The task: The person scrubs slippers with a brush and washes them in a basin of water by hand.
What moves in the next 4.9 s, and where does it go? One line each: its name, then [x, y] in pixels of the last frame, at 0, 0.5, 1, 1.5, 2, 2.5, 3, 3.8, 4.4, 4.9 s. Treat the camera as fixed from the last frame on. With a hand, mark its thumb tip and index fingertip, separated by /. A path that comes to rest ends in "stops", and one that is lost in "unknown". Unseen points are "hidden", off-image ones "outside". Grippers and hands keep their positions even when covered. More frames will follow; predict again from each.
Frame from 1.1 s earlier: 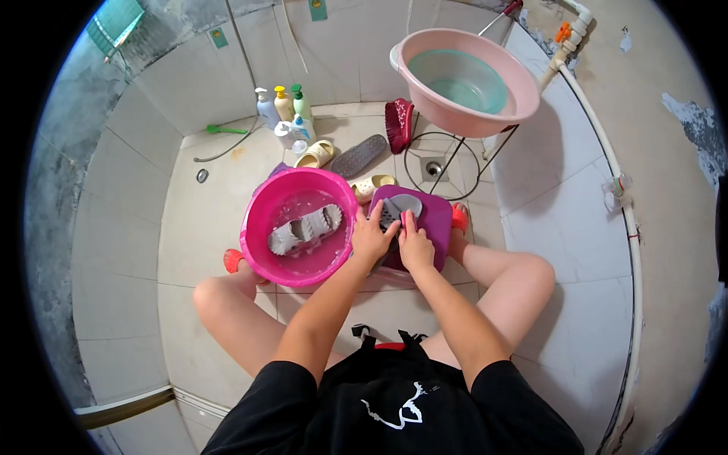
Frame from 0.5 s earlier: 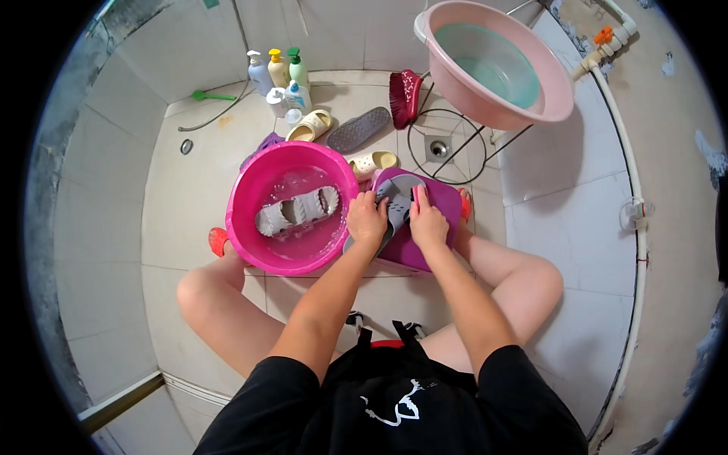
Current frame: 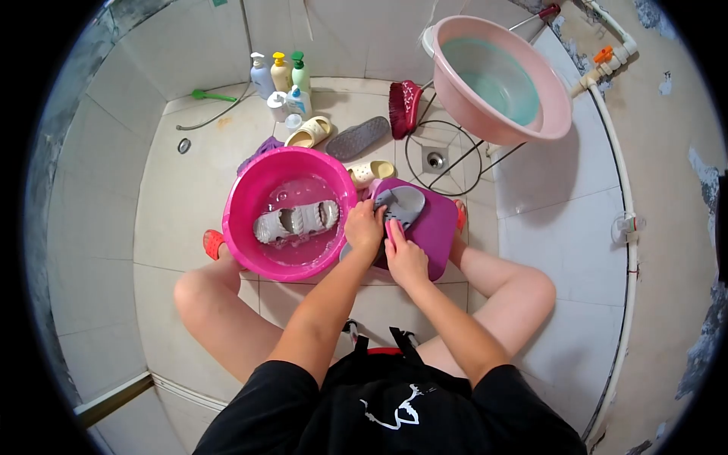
pink scrubbing brush: [390, 231] [401, 226] [405, 202] [404, 201] [411, 193] [399, 227] [398, 218] [389, 265] [381, 242] [396, 229]
left hand: [383, 207]/[373, 207] [384, 209]/[374, 210] [383, 207]/[372, 207] [385, 207]/[374, 206] [386, 207]/[375, 206] [386, 207]/[375, 205] [385, 207]/[374, 204] [369, 271]/[349, 248] [379, 267]/[369, 245] [388, 275]/[378, 248]
right hand: [390, 236]/[397, 215] [399, 236]/[406, 216] [404, 212]/[409, 194] [401, 213]/[407, 194] [410, 199]/[414, 184] [398, 237]/[405, 218] [394, 228]/[406, 207] [386, 275]/[396, 253] [379, 249]/[385, 235] [385, 222]/[390, 217]

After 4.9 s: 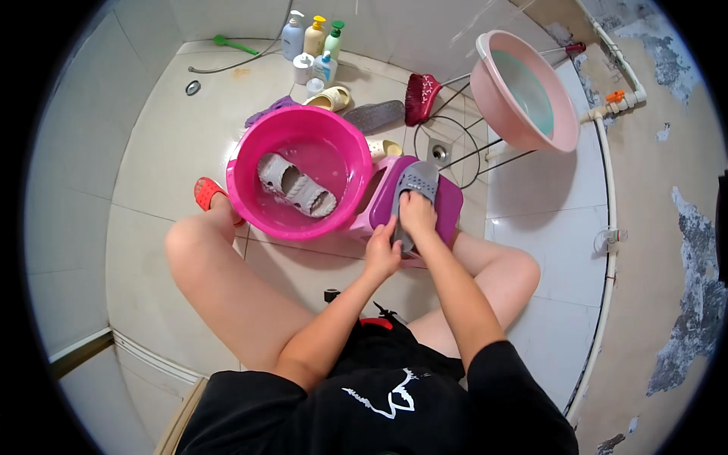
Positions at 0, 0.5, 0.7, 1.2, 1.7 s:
pink scrubbing brush: [412, 203] [426, 194] [411, 211] [397, 227] [389, 244]
left hand: [399, 245]/[394, 217] [413, 240]/[410, 213] [398, 233]/[391, 209] [387, 233]/[378, 211] [382, 228]/[382, 217]
right hand: [404, 193]/[406, 191] [423, 194]/[427, 199] [408, 218]/[413, 206] [394, 235]/[398, 219] [387, 254]/[393, 232]

